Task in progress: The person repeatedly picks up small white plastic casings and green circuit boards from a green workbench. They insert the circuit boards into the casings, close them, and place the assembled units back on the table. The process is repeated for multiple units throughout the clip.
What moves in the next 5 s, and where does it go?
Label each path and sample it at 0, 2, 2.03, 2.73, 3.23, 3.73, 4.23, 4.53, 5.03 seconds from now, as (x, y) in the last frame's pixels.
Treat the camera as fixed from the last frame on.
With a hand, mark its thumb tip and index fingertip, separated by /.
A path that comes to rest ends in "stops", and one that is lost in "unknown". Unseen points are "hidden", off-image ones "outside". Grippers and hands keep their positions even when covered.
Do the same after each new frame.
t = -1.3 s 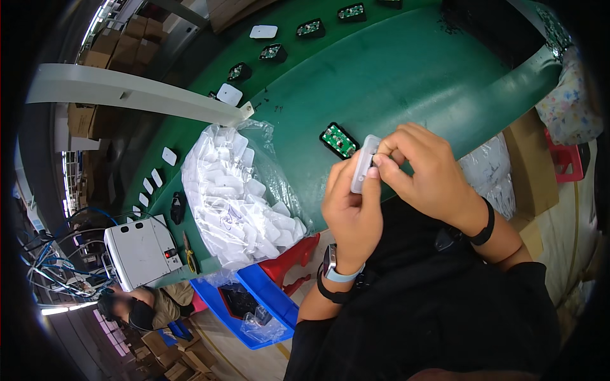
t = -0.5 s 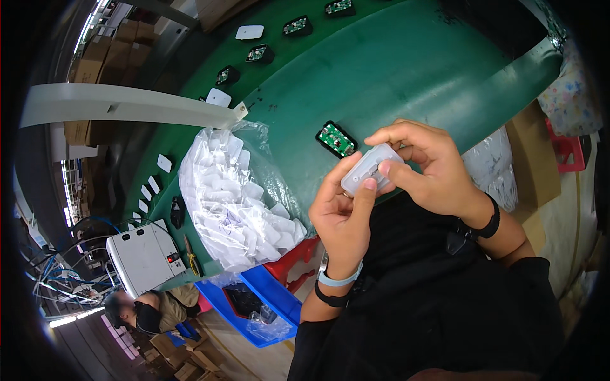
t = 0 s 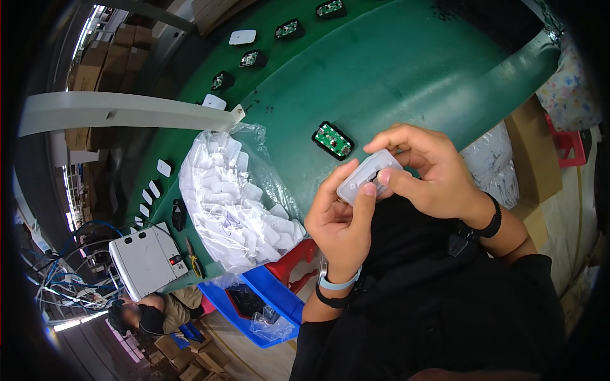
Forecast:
white plastic cover: (370, 177) (344, 81) (345, 78) (340, 68) (332, 61) (337, 80) (231, 141) (156, 162) (171, 163)
black casing with circuit board: (333, 140) (317, 108) (317, 105) (328, 85) (321, 80) (321, 78) (233, 133) hidden hidden
small black button piece: (375, 176) (340, 73) (341, 71) hidden hidden hidden hidden hidden hidden
left hand: (369, 187)/(348, 159) (342, 118)/(292, 88) (342, 119)/(292, 87) (335, 107)/(322, 59) (339, 96)/(308, 58) (342, 110)/(306, 83) (241, 155)/(219, 145) (166, 164)/(162, 166) (168, 170)/(164, 174)
right hand: (383, 174)/(367, 148) (358, 68)/(322, 65) (358, 67)/(323, 64) (339, 88)/(317, 66) (337, 81)/(325, 71) (338, 94)/(321, 72) (345, 129)/(324, 106) (346, 119)/(334, 110) (353, 113)/(342, 104)

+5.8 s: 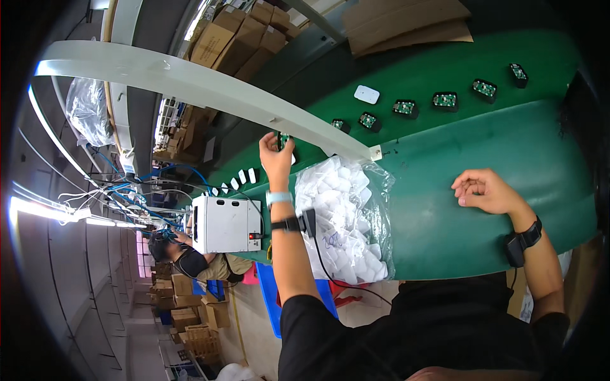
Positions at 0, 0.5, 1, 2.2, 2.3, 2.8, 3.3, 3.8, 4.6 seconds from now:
white plastic cover: hidden hidden hidden (359, 231) (363, 232) (434, 206) (447, 185) (460, 183) (458, 184)
black casing with circuit board: (283, 142) (442, 219) (451, 211) stops
left hand: (291, 141)/(275, 135) (428, 225)/(448, 211) (378, 237)/(383, 222) (364, 236)/(360, 228) (365, 236)/(362, 230) (421, 194)/(415, 188) (434, 178)/(435, 172) (458, 189)/(447, 166) (459, 188)/(448, 169)
right hand: (460, 203)/(454, 190) (469, 190)/(469, 182) (567, 131)/(566, 127) (473, 157)/(467, 152) (471, 161)/(466, 157) (477, 181)/(472, 175) (469, 184)/(468, 182) (472, 182)/(476, 179) (473, 183)/(480, 179)

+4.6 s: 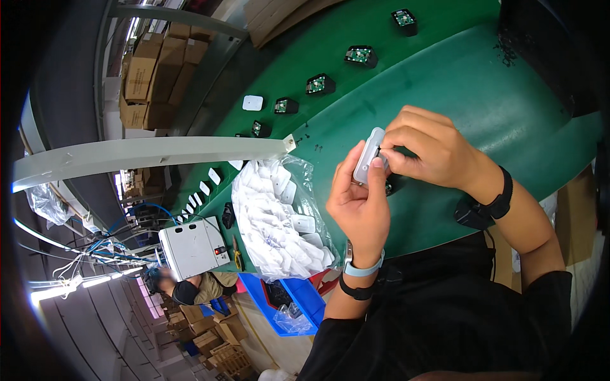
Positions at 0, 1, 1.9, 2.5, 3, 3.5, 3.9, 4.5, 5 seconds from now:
white plastic cover: (370, 157) (375, 161) (386, 155) (377, 160) (374, 162) (367, 163) (366, 162) (364, 164) (373, 185)
black casing with circuit board: (390, 186) (390, 186) (393, 178) (349, 174) (361, 166) (354, 171) (348, 166) (357, 154) (364, 177)
left hand: (374, 161)/(359, 141) (366, 164)/(360, 142) (374, 194)/(367, 152) (340, 181)/(329, 154) (362, 172)/(346, 146) (362, 179)/(342, 153) (362, 178)/(342, 150) (353, 175)/(334, 146) (364, 186)/(341, 166)
right hand: (389, 152)/(395, 146) (386, 174)/(367, 144) (398, 155)/(363, 132) (381, 165)/(361, 135) (380, 176)/(361, 144) (376, 184)/(357, 153) (374, 180)/(358, 155) (378, 170)/(367, 143) (379, 185)/(371, 159)

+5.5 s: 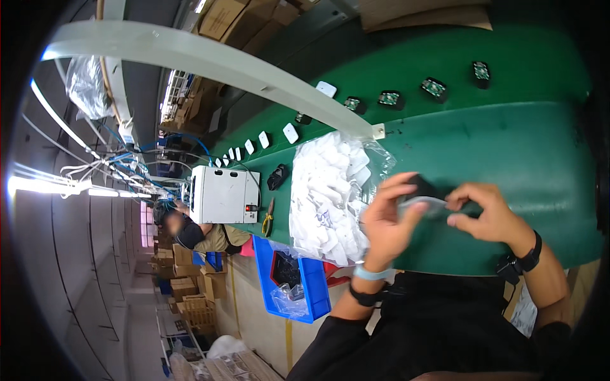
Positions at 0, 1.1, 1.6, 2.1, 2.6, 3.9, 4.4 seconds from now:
white plastic cover: (423, 206) (287, 137) stops
black casing with circuit board: (303, 118) (302, 116) (292, 142) (438, 196) (452, 206) stops
left hand: (423, 206)/(411, 186) (300, 124)/(306, 109) (295, 147)/(287, 143) (449, 198)/(434, 183) (363, 202)/(354, 188) (449, 201)/(441, 167) (458, 202)/(435, 155)
right hand: (452, 221)/(452, 204) (472, 199)/(474, 194) (468, 197)/(469, 192) (583, 151)/(583, 148) (577, 127)/(578, 130) (468, 191)/(471, 185) (469, 195)/(472, 190)

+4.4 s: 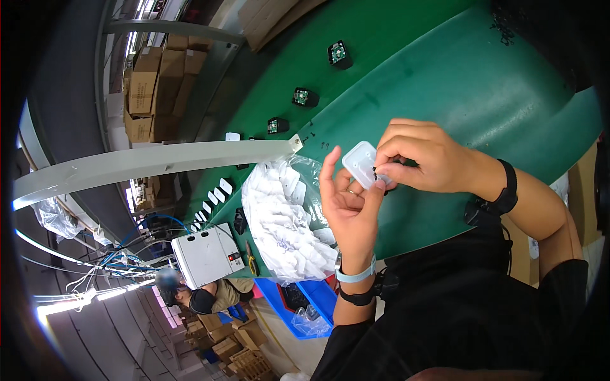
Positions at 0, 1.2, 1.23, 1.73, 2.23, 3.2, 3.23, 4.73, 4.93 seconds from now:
black casing with circuit board: (389, 182) (389, 182) (389, 182) (389, 182) hidden hidden hidden (368, 166) (370, 167)
small black button piece: (375, 172) (373, 161) (373, 162) (373, 165) (373, 166) (373, 159) (374, 155) hidden hidden
left hand: (381, 180)/(335, 147) (384, 172)/(356, 147) (384, 172)/(356, 147) (380, 174)/(355, 152) (379, 176)/(358, 156) (365, 171)/(366, 149) (362, 175)/(355, 152) (379, 179)/(363, 143) (380, 177)/(367, 143)
right hand: (386, 169)/(386, 163) (386, 163)/(392, 157) (386, 164)/(392, 157) (386, 166)/(390, 161) (384, 167)/(388, 160) (387, 183)/(353, 136) (388, 174)/(354, 131) (379, 169)/(364, 139) (380, 167)/(366, 142)

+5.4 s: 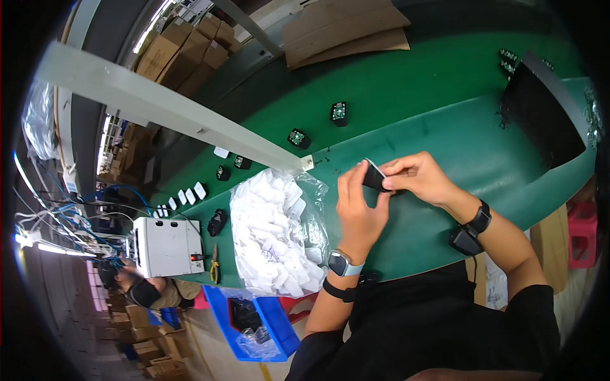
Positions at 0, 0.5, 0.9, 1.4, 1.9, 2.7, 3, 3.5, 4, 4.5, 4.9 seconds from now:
white plastic cover: (376, 170) (381, 101) (365, 101) stops
black casing with circuit board: (375, 178) (389, 112) hidden hidden hidden hidden hidden hidden hidden hidden hidden
white plastic cover: hidden hidden (294, 222) (360, 214) (390, 216) (383, 228) (384, 229) (386, 230) (396, 233) (396, 239) (394, 240)
small black button piece: hidden hidden hidden hidden hidden (454, 188) (459, 186) (463, 200) (405, 232) (401, 239) (400, 239)
left hand: (386, 189)/(363, 161) (302, 231)/(298, 214) (286, 229)/(289, 210) (348, 219)/(340, 195) (383, 227)/(381, 199) (381, 239)/(377, 213) (382, 240)/(379, 214) (384, 240)/(380, 215) (394, 245)/(392, 220) (399, 252)/(393, 227) (396, 254)/(389, 230)
right hand: (384, 180)/(379, 171) (389, 121)/(394, 106) (525, 129)/(524, 127) (545, 167)/(545, 161) (543, 152)/(546, 153) (460, 196)/(456, 190) (468, 189)/(462, 184) (471, 201)/(467, 197) (416, 235)/(419, 231) (409, 243)/(411, 238) (408, 245)/(411, 242)

